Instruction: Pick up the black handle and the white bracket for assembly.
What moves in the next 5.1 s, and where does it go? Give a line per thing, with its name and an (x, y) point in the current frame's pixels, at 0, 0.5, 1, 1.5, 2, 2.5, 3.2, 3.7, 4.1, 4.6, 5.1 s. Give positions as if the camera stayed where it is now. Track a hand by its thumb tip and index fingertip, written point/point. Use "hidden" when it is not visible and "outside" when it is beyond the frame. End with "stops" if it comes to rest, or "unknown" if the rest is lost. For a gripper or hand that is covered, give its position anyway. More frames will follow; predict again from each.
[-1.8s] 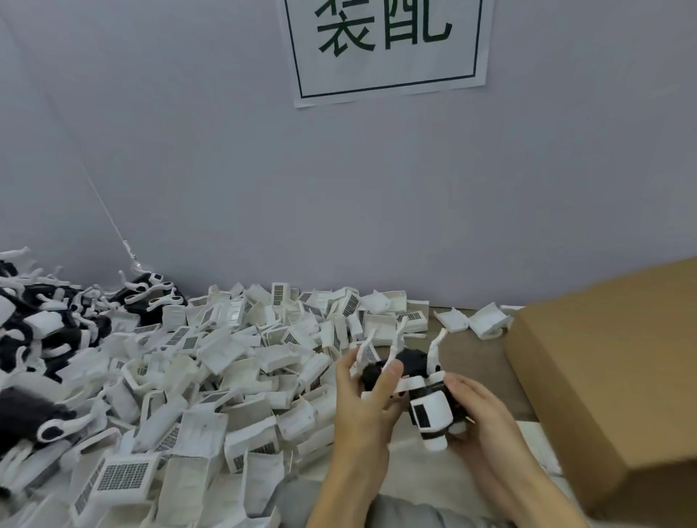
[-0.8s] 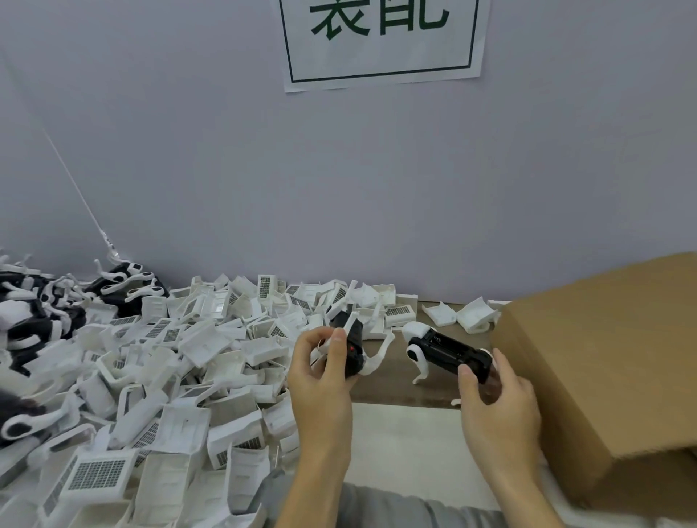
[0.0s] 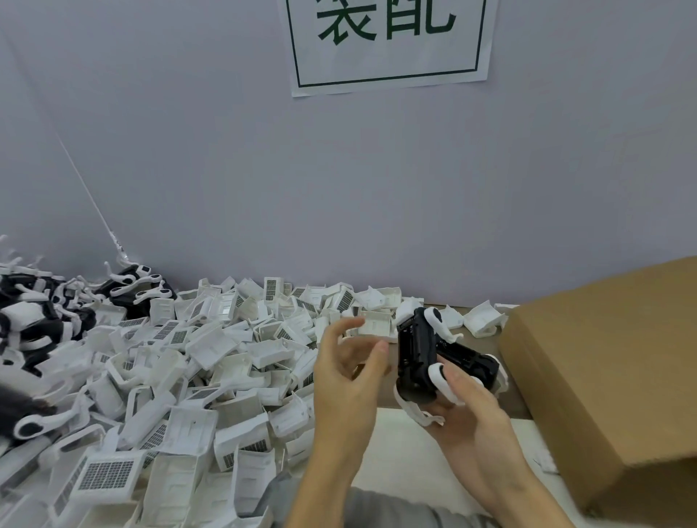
black and white toy robot dog: (418, 357) (360, 370) (389, 365) (399, 370) (425, 394) (408, 354) (356, 361) (392, 376) stops
left hand: (384, 341)/(372, 323) (387, 342)/(382, 350) (388, 351)/(401, 347) (413, 374)/(408, 357) (420, 409)/(426, 391) (397, 360)/(404, 340) (336, 348)/(372, 343) (377, 363)/(400, 364) (379, 360)/(393, 372) stops
right hand: (428, 374)/(414, 354) (404, 394)/(396, 383) (381, 409)/(395, 365) (380, 423)/(391, 375) (411, 379)/(425, 358) (449, 369)/(441, 338) (409, 415)/(389, 385) (392, 412)/(379, 389) (392, 415)/(380, 387) (389, 410)/(382, 379) (391, 415)/(379, 383)

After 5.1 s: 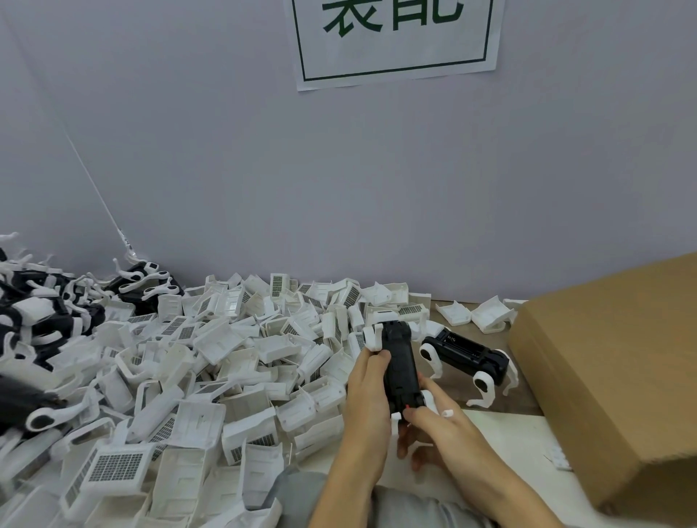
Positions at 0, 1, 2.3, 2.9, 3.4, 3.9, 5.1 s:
black and white toy robot dog: (400, 368) (325, 335) (405, 365) (412, 364) (417, 369) (407, 372) (422, 366)
white cover with black grid: hidden hidden (436, 389) (420, 378) (427, 373) (407, 372) (422, 365)
left hand: (384, 354)/(400, 364) (310, 322)/(334, 313) (407, 358)/(418, 349) (426, 360)/(421, 347) (423, 354)/(432, 348) (402, 350)/(418, 350) (419, 364)/(431, 352)
right hand: (399, 410)/(387, 377) (368, 440)/(346, 426) (419, 384)/(451, 327) (409, 377)/(411, 361) (418, 368)/(417, 378) (409, 375)/(394, 377) (432, 362)/(414, 360)

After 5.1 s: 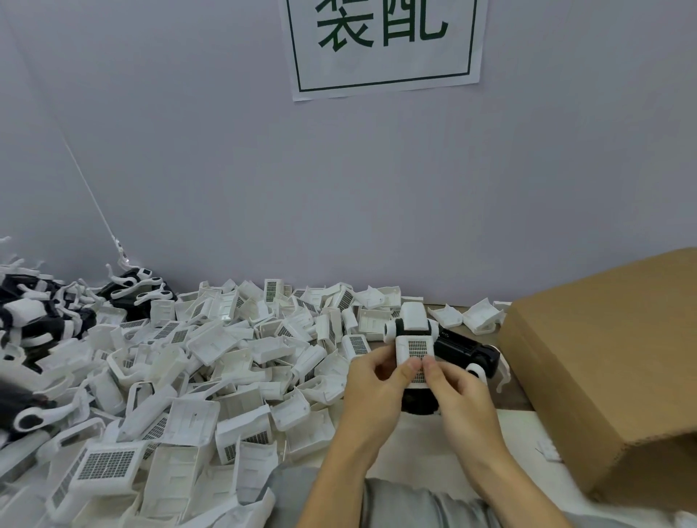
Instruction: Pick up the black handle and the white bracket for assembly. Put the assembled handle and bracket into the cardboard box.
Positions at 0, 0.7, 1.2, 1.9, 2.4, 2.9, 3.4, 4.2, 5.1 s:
black and white toy robot dog: (415, 361) (408, 356) (396, 344) (418, 350) (419, 350) (401, 362) (399, 362) (435, 378) hidden
white cover with black grid: (415, 360) (408, 352) (395, 337) (427, 332) (428, 337) (420, 344) (413, 351) (448, 375) hidden
left hand: (412, 359)/(423, 347) (412, 365)/(414, 352) (404, 342)/(400, 352) (394, 328)/(388, 300) (377, 329)/(380, 304) (354, 338)/(361, 340) (346, 324)/(376, 324) (388, 320)/(414, 346) (377, 382)/(381, 410)
right hand: (424, 357)/(407, 355) (418, 364)/(410, 351) (388, 379)/(416, 337) (457, 349)/(414, 360) (456, 347)/(421, 347) (452, 347)/(408, 375) (429, 365)/(394, 360) (441, 402)/(462, 424) (481, 350)/(455, 332)

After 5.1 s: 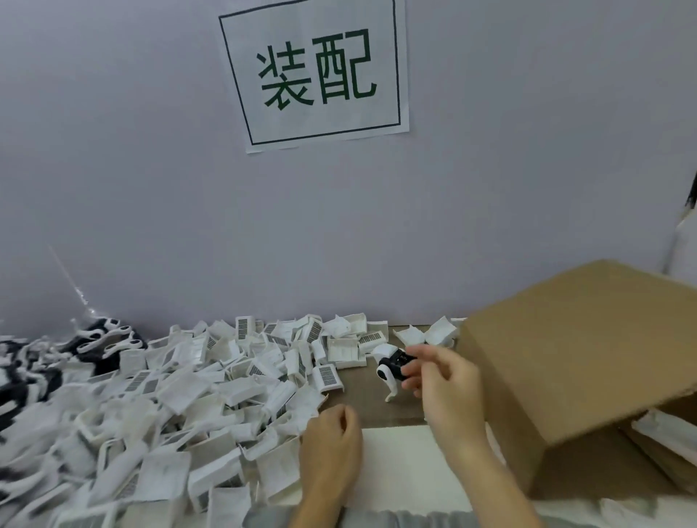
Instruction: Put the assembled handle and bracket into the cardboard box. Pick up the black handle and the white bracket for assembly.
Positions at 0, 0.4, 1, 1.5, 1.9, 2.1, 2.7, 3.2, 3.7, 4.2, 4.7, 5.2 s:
black and white toy robot dog: (401, 365) (401, 365) (401, 365) (401, 365) (401, 365) (401, 365) (374, 369) (343, 388) (365, 390) (366, 388) (363, 387) (386, 399)
left hand: (343, 411)/(348, 438) (339, 387)/(342, 396) (287, 408)/(285, 374) (249, 337)/(232, 344) (336, 365)/(345, 368) (358, 409)/(374, 408) (363, 374)/(391, 390) (349, 367)/(362, 366) (380, 385)/(382, 371) (379, 384)/(381, 372) (372, 398)/(380, 376) (386, 413)/(398, 387)
right hand: (429, 372)/(404, 359) (389, 422)/(368, 418) (384, 424)/(361, 426) (383, 408)/(362, 407) (428, 391)/(425, 355) (408, 402)/(438, 355) (374, 394)/(392, 363) (343, 429)/(366, 374) (359, 432)/(354, 406) (357, 430)/(352, 412) (379, 395)/(380, 366) (374, 385)/(394, 367)

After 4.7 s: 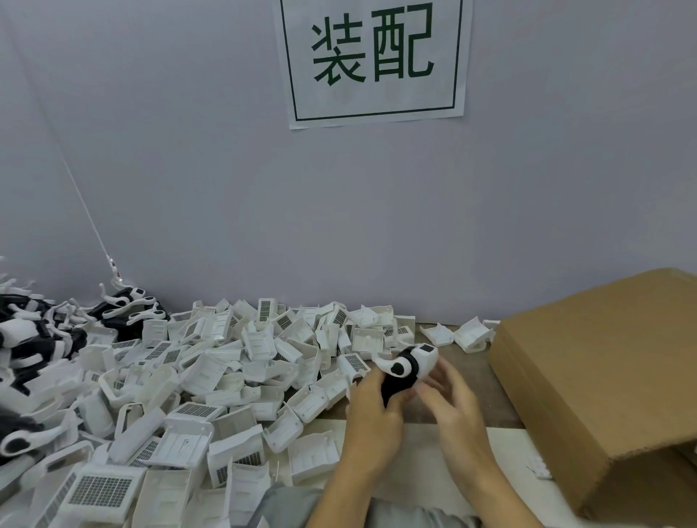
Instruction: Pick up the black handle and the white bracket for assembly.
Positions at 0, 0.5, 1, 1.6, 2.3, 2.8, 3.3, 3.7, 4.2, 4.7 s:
black and white toy robot dog: (401, 375) (426, 389) (402, 373) (353, 371) (374, 377) (378, 380) (381, 378) (317, 344) (316, 345) (342, 345)
white cover with black grid: (313, 455) (313, 455) (313, 455) (313, 455) (313, 455) (313, 455) (313, 455) (313, 455) (343, 463) (429, 382)
left hand: (404, 390)/(414, 368) (418, 407)/(433, 382) (397, 371)/(405, 363) (368, 351)/(372, 364) (367, 364)/(401, 372) (368, 363)/(390, 371) (367, 361)/(393, 372) (315, 323)/(321, 317) (319, 321)/(312, 321) (356, 337)/(350, 333)
right hand: (412, 387)/(415, 357) (408, 376)/(429, 360) (437, 359)/(438, 346) (444, 370)/(435, 357) (382, 399)/(374, 381) (392, 422)/(373, 382) (386, 401)/(376, 383) (388, 417)/(378, 387) (329, 484)/(333, 472) (450, 383)/(432, 372)

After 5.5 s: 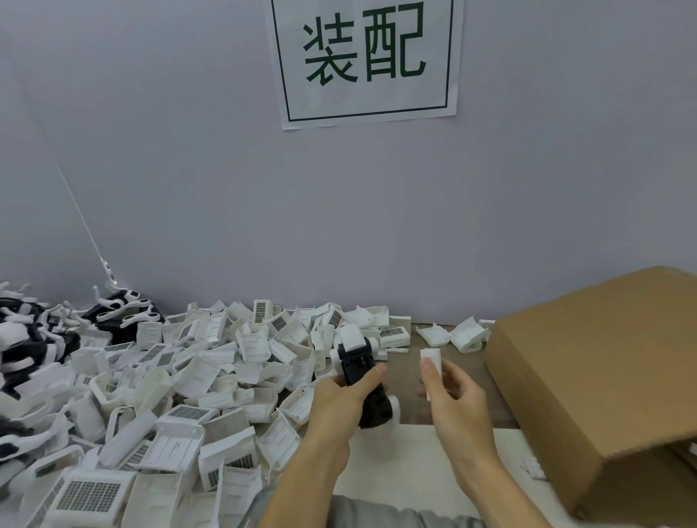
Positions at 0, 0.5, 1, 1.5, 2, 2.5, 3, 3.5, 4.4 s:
black and white toy robot dog: (363, 379) (405, 373) (382, 373) (405, 390) (412, 382) (388, 368) (427, 361) (400, 374) (608, 249)
white cover with black grid: (431, 371) (417, 378) (382, 378) (404, 395) (409, 383) (387, 362) (441, 349) hidden hidden
left hand: (384, 365)/(382, 378) (409, 369)/(424, 369) (390, 360)/(401, 357) (407, 369)/(418, 382) (420, 392)/(421, 378) (385, 356)/(404, 361) (353, 345)/(365, 354) (371, 341)/(374, 342) (378, 388)/(392, 402)
right hand: (423, 356)/(418, 362) (403, 367)/(418, 367) (394, 376)/(385, 369) (411, 367)/(394, 368) (422, 355)/(397, 367) (385, 382)/(392, 353) (441, 366)/(425, 373) (420, 369)/(389, 390) (618, 250)/(590, 243)

